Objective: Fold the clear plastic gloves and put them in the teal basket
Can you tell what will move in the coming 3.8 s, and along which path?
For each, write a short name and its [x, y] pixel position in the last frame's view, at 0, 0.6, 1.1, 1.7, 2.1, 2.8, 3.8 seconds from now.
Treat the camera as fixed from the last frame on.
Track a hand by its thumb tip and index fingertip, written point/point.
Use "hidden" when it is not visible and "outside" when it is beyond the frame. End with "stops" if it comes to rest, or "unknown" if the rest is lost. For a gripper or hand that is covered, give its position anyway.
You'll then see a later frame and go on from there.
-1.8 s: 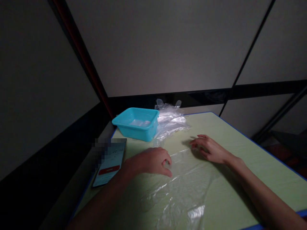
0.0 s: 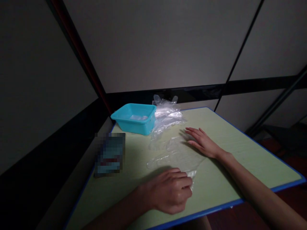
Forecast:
clear plastic glove: [178, 160] [179, 158] [179, 152] [180, 152] [182, 154] [185, 167] [185, 169]
left hand: [186, 199]/[183, 198] [171, 156]/[175, 152] [194, 191]/[191, 164] unknown
right hand: [189, 142]/[184, 132] [187, 146]/[182, 135] [196, 156]/[186, 147] [204, 186]/[192, 170] [207, 174]/[197, 162] [206, 217]/[189, 189] [183, 145]/[178, 143]

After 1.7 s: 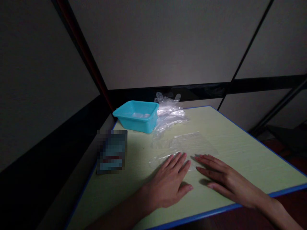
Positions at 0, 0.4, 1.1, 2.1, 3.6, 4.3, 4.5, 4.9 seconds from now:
clear plastic glove: [182, 151] [184, 153] [188, 166] [188, 169] [194, 170] stops
right hand: [207, 186]/[195, 170] [210, 174]/[199, 162] [210, 218]/[192, 189] [186, 144]/[180, 142] [189, 130]/[182, 124] [204, 151]/[191, 138] [208, 152]/[200, 147] outside/[211, 200]

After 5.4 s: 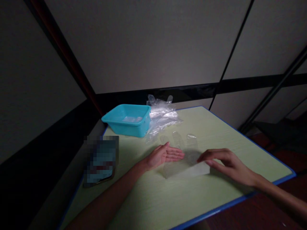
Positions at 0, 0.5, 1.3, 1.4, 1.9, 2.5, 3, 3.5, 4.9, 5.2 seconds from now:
clear plastic glove: [186, 162] [183, 146] [182, 146] [182, 147] [183, 148] [182, 148] [183, 149] [182, 148] [176, 160] [177, 160]
left hand: [170, 142]/[183, 153] [168, 141]/[173, 135] [171, 145]/[170, 132] [171, 145]/[170, 132] [171, 150]/[176, 138] [183, 168]/[182, 147] [178, 165]/[180, 145] [177, 164]/[180, 151] [177, 135]/[176, 137] [165, 142]/[168, 142]
right hand: [206, 163]/[199, 166] [193, 131]/[193, 137] [194, 144]/[194, 128] [194, 145]/[194, 129] [196, 143]/[189, 136] [185, 160]/[183, 140] [195, 161]/[187, 150] [202, 160]/[199, 162] [200, 175]/[204, 170] [195, 149]/[188, 148]

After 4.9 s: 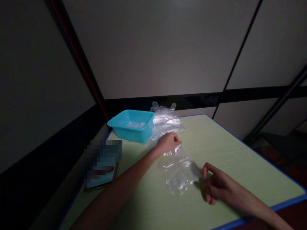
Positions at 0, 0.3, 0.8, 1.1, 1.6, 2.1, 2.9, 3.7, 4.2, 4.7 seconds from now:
clear plastic glove: [177, 169] [179, 169] [176, 169] [178, 171] [177, 170] [177, 170] [177, 170] [175, 169] [174, 169] [174, 163]
left hand: [180, 143]/[179, 145] [167, 150]/[170, 149] [178, 168]/[174, 149] [189, 177]/[179, 152] [169, 168]/[165, 150] [168, 160]/[172, 165] [162, 154]/[166, 161] [160, 154]/[163, 162] [156, 152]/[160, 162] [156, 154]/[160, 162]
right hand: [203, 187]/[206, 182] [197, 159]/[191, 157] [179, 167]/[177, 149] [180, 166]/[176, 149] [189, 157]/[182, 144] [209, 180]/[202, 184] [209, 181]/[198, 180] [204, 176]/[192, 174] [195, 167]/[186, 164] [190, 157]/[188, 161]

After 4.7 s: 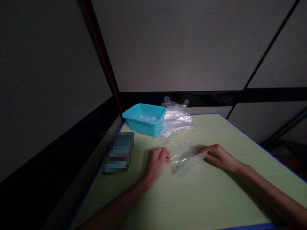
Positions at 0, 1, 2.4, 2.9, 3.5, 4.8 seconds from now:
clear plastic glove: [185, 158] [181, 149] [184, 153] [181, 151] [178, 151] [181, 162]
left hand: [167, 147]/[170, 156] [168, 158]/[165, 146] [174, 154]/[177, 145] [206, 171]/[197, 149] [202, 173]/[194, 146] [159, 152]/[162, 138]
right hand: [202, 155]/[198, 158] [195, 146]/[193, 140] [204, 144]/[197, 140] [205, 148]/[196, 143] [191, 167]/[189, 146] [193, 170]/[192, 174]

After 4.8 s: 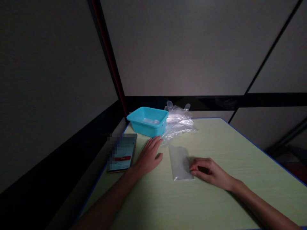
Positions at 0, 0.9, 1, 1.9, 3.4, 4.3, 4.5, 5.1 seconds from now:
clear plastic glove: [181, 164] [180, 164] [180, 163] [182, 156] [174, 154] stops
left hand: [160, 153]/[164, 140] [177, 176]/[176, 153] [178, 177]/[179, 155] [177, 162]/[171, 170] [168, 152]/[166, 145] [174, 164]/[178, 151] [175, 166]/[178, 151] [171, 165]/[173, 145]
right hand: [193, 172]/[192, 176] [195, 177]/[193, 179] [195, 177]/[190, 177] [190, 162]/[191, 157] [174, 171]/[174, 150] [175, 170]/[175, 148] [175, 171]/[175, 149] [179, 169]/[176, 146]

